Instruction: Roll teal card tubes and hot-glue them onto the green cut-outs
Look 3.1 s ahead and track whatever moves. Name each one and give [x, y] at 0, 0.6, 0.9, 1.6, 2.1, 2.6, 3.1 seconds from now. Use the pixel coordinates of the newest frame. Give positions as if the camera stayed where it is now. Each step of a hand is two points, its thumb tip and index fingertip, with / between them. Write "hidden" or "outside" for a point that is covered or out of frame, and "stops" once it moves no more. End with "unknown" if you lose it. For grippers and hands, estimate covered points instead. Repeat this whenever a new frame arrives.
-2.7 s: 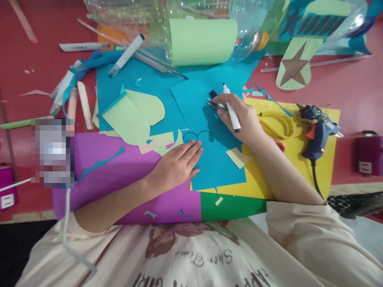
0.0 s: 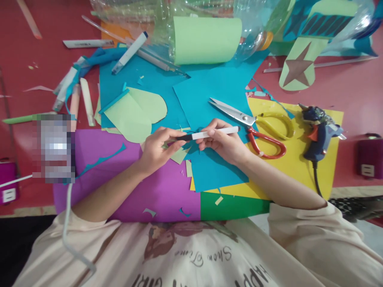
white marker pen: [214, 133] [215, 133] [190, 106] [179, 105] stops
black marker cap: [184, 138] [186, 140] [162, 117] [159, 118] stops
small teal card cut-out with black outline: [197, 146] [197, 146] [197, 146] [199, 141] [194, 144] [184, 139] [186, 140]
left hand: [186, 143]/[184, 137] [188, 146]/[188, 141] [164, 120]/[162, 115] [174, 135]/[178, 130] [203, 155]/[204, 160] [192, 138]/[195, 148] [193, 138]/[200, 150]
right hand: [209, 129]/[208, 135] [208, 131]/[211, 137] [212, 128]/[211, 122] [211, 139]/[211, 133] [203, 144]/[202, 133] [216, 133]/[211, 125] [257, 141]/[248, 115]

